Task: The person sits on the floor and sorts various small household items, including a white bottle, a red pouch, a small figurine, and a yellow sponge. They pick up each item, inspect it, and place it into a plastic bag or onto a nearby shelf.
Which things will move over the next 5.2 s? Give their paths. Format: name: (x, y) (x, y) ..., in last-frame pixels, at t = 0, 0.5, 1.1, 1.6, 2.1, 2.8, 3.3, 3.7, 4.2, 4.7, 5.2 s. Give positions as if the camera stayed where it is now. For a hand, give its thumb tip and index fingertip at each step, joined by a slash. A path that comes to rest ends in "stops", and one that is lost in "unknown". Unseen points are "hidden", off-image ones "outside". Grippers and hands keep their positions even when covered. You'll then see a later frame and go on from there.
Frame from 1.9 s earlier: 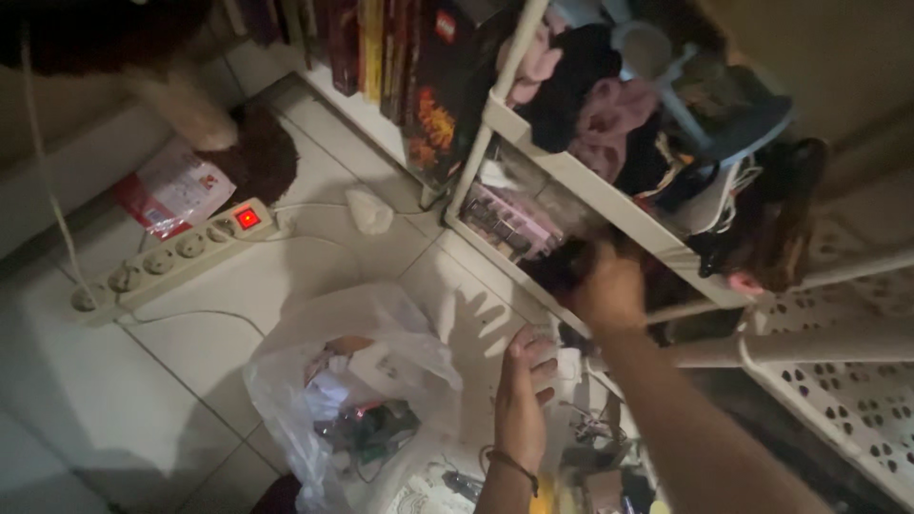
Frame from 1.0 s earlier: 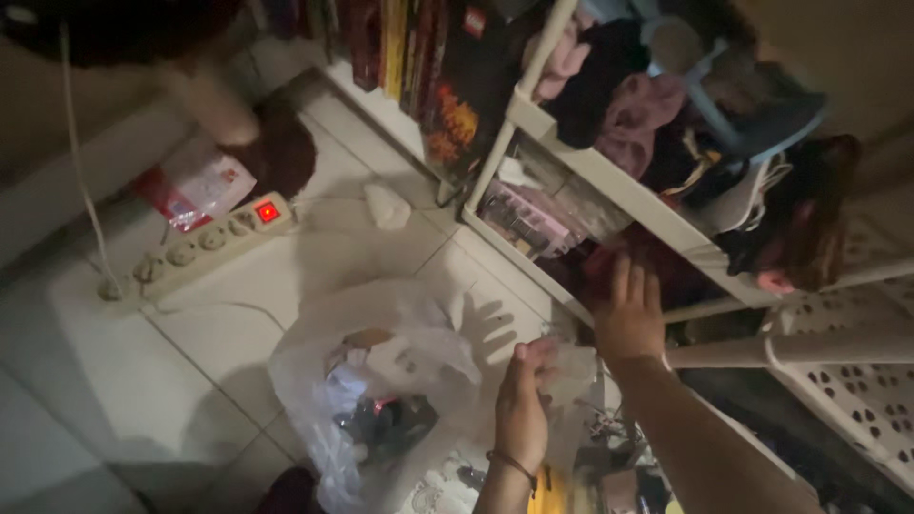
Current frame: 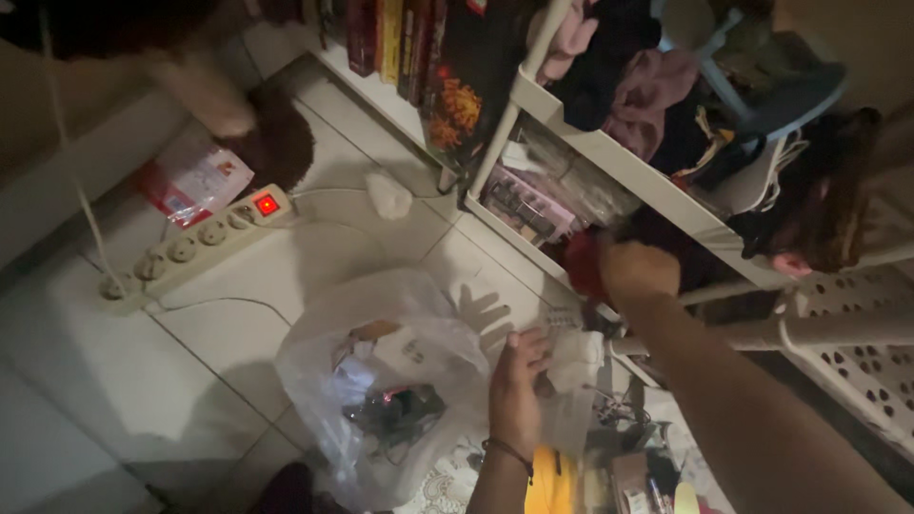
small bright red pouch: (583, 264) (563, 250) (573, 264) stops
flat white packet: (574, 358) (574, 358) (582, 352) (534, 405) (361, 396) (364, 350) stops
long translucent white box: (568, 411) (568, 411) (568, 411) (568, 411) (568, 411) (572, 396) (569, 470) (472, 467) (473, 455) (476, 472) (466, 495)
flat dark gray box: hidden hidden hidden hidden hidden (685, 459) (685, 459) (685, 459) (594, 411) outside (410, 502)
left hand: (511, 338)/(540, 331) (516, 345)/(545, 340) (506, 401)/(520, 404) (514, 416)/(518, 426) (514, 425)/(514, 421) (497, 419)/(523, 428) (513, 416)/(518, 407) (455, 445)/(437, 431) (462, 479)/(429, 448) (465, 485)/(437, 460) (454, 480)/(430, 456)
right hand: (605, 263)/(607, 259) (575, 290)/(554, 241) (552, 378)/(582, 352) (540, 424)/(543, 409) (373, 432)/(374, 407) (544, 440)/(548, 410) (574, 494)/(575, 464) (575, 495)/(572, 483) (540, 424)/(566, 405) (636, 499)/(623, 490) (473, 469)/(464, 465)

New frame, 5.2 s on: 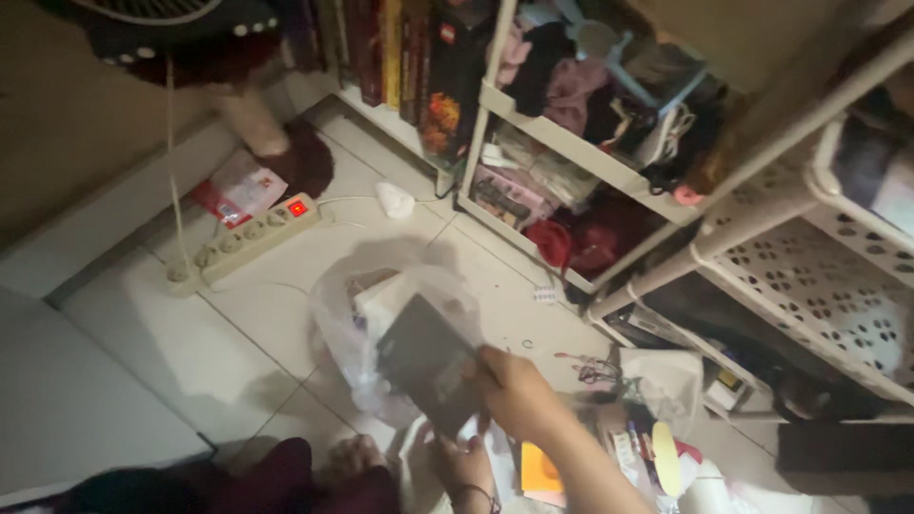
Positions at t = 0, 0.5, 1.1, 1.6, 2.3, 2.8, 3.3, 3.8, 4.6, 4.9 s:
long translucent white box: (478, 435) (523, 432) (591, 428) (671, 432) (785, 370) (777, 360) (737, 268) (749, 244) stops
flat dark gray box: (428, 364) (398, 316) (385, 324) stops
brown rectangular box: (630, 443) (630, 443) (630, 443) (630, 443) (630, 443) (630, 443) (630, 443) (630, 443) (655, 467) (593, 495)
clear container with yellow sponge: hidden (595, 440) (595, 440) (595, 440) (595, 440) (595, 440) (595, 440) (595, 440) (578, 425) (557, 401)
red oval case: hidden hidden hidden hidden hidden hidden hidden hidden (698, 452) (679, 463)
left hand: (469, 433)/(448, 415) (469, 435)/(457, 423) (571, 412)/(583, 390) (658, 404)/(660, 387) (729, 330)/(763, 329) (741, 330)/(770, 321) (685, 320)/(675, 307) (596, 339)/(593, 331) (573, 430)/(546, 405) (549, 399)/(524, 378)
right hand: (477, 376)/(470, 378) (419, 360)/(449, 303) (606, 443)/(606, 428) (671, 448)/(669, 437) (798, 382)/(827, 364) (772, 377)/(769, 379) (752, 231)/(783, 211) (785, 283)/(810, 265) (676, 504)/(671, 486) (687, 488)/(700, 454)

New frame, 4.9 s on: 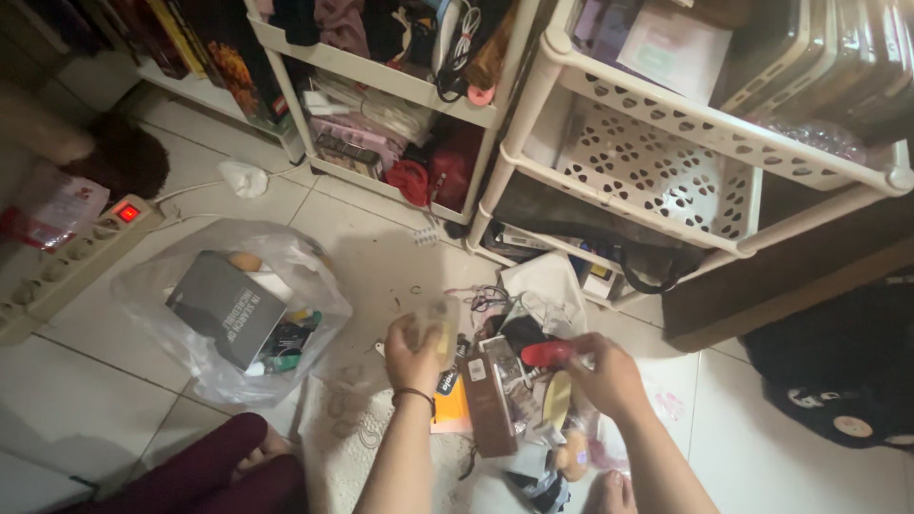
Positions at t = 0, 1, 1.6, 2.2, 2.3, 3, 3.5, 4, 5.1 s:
brown rectangular box: (487, 404) (439, 385) (423, 391) (421, 428) (421, 428) (421, 428) (421, 428) (421, 428) hidden
clear container with yellow sponge: (438, 331) (403, 322) stops
red oval case: (547, 353) (524, 357) stops
white egg-shaped bottle: hidden (584, 380) (561, 421) stops
tan cat figurine: (573, 454) (573, 454) (573, 454) (579, 512) outside (554, 493) (540, 501) outside outside
black and gray striped sock: (540, 490) (540, 490) (540, 490) (540, 490) outside outside stops
crumpled white and pink plastic wrapper: (650, 407) (650, 407) (598, 432) outside stops
left hand: (435, 331)/(412, 320) (443, 384)/(435, 347) (472, 420)/(458, 415) outside outside/(480, 513) (480, 432)/(480, 435) (501, 390)/(498, 382) (517, 423)/(520, 380) (529, 399)/(526, 377)
right hand: (563, 372)/(573, 339) (567, 405)/(605, 357) (594, 429)/(586, 433) outside outside/(556, 512) (546, 438)/(536, 433) (518, 437)/(511, 421) (531, 439)/(523, 399) (567, 381)/(540, 372)

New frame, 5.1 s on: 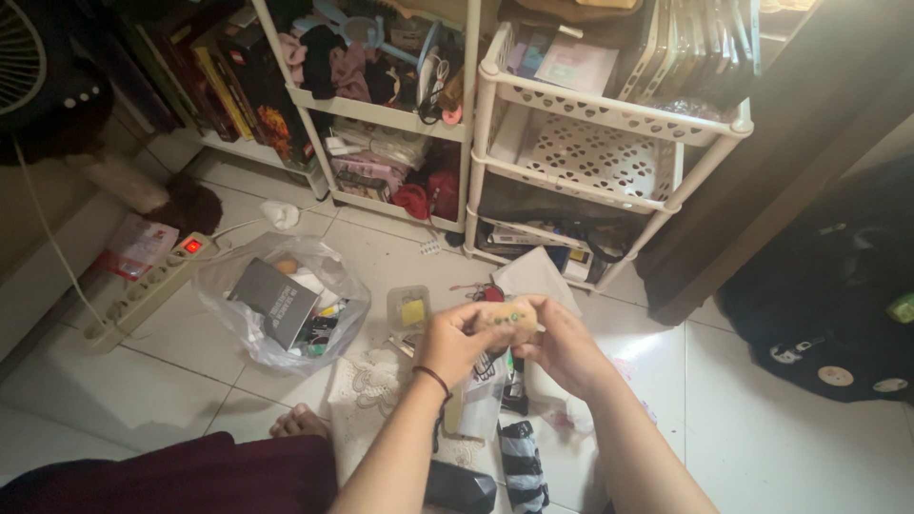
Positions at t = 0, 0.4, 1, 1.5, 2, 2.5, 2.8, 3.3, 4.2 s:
tan cat figurine: (507, 321) (497, 317) (506, 305) (503, 290) (505, 272) (512, 276) (515, 278) (517, 263) outside
left hand: (506, 326)/(505, 314) (489, 296)/(496, 297) (500, 281)/(496, 278) (479, 268)/(496, 270) (493, 282)/(494, 259) (500, 287)/(498, 256) (502, 290)/(500, 261) (503, 279)/(498, 252) outside
right hand: (536, 311)/(516, 309) (526, 305)/(511, 305) (520, 307)/(517, 299) (528, 302)/(516, 284) (538, 289)/(526, 264) (535, 289)/(534, 269) (533, 291)/(537, 272) (532, 277)/(533, 255) outside

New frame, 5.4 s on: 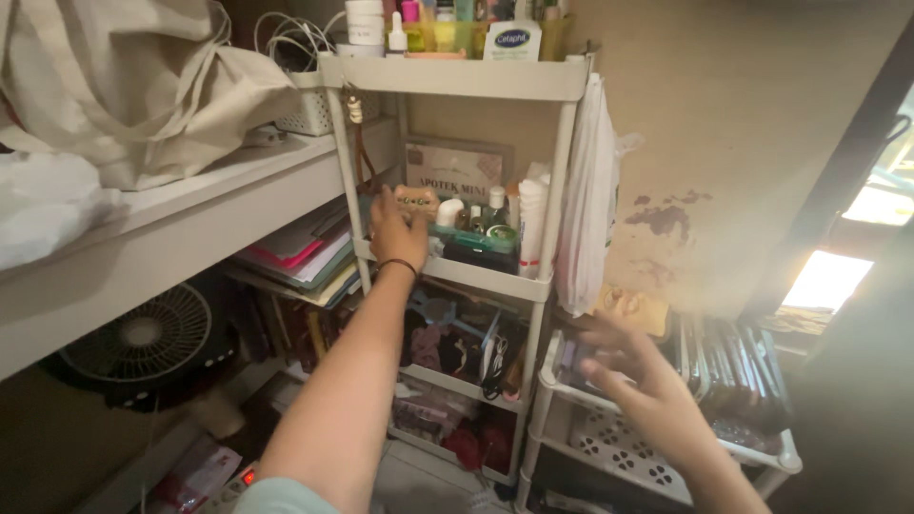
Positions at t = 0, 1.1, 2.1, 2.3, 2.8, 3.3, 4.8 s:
left hand: (421, 213)/(384, 185) outside outside outside outside outside outside
right hand: (587, 367)/(597, 312) outside outside outside outside outside outside

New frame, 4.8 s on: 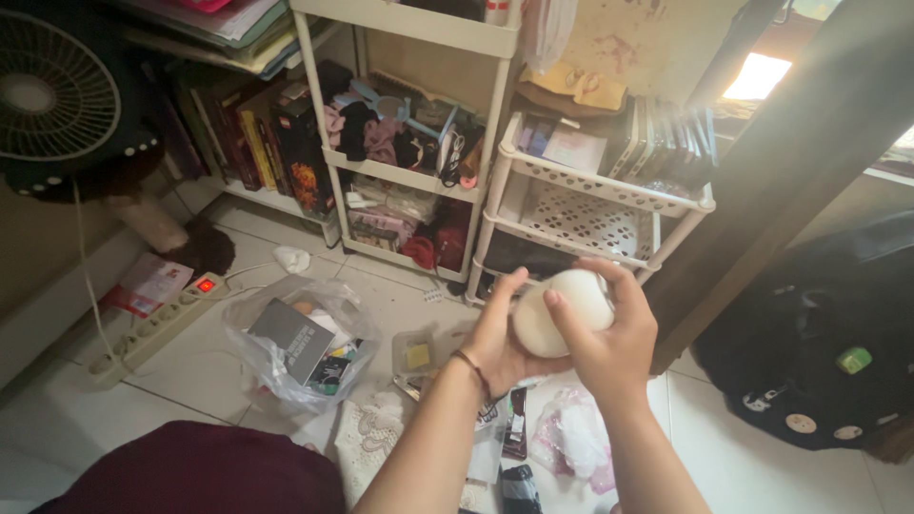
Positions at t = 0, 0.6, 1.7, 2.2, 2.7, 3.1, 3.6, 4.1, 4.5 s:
white egg-shaped bottle: (561, 313) (545, 309) (586, 231) (634, 220) stops
crumpled white and pink plastic wrapper: (576, 435) (576, 435) (576, 435) (576, 435) (576, 435) (578, 434) (552, 408) (522, 377) (504, 373)
left hand: (523, 276)/(565, 298) (495, 302)/(522, 294) (523, 281)/(538, 284) (522, 280)/(538, 283) (515, 290)/(528, 292) (496, 329)/(506, 330) (514, 423)/(499, 417) (517, 383)/(502, 372) (491, 368)/(473, 364)
right hand: (551, 299)/(580, 269) (531, 314)/(568, 281) (572, 248)/(616, 216) (615, 212)/(645, 206) (640, 292)/(645, 276) (588, 448)/(625, 417) (575, 419)/(577, 398) (596, 405)/(593, 399) (544, 480)/(545, 461)

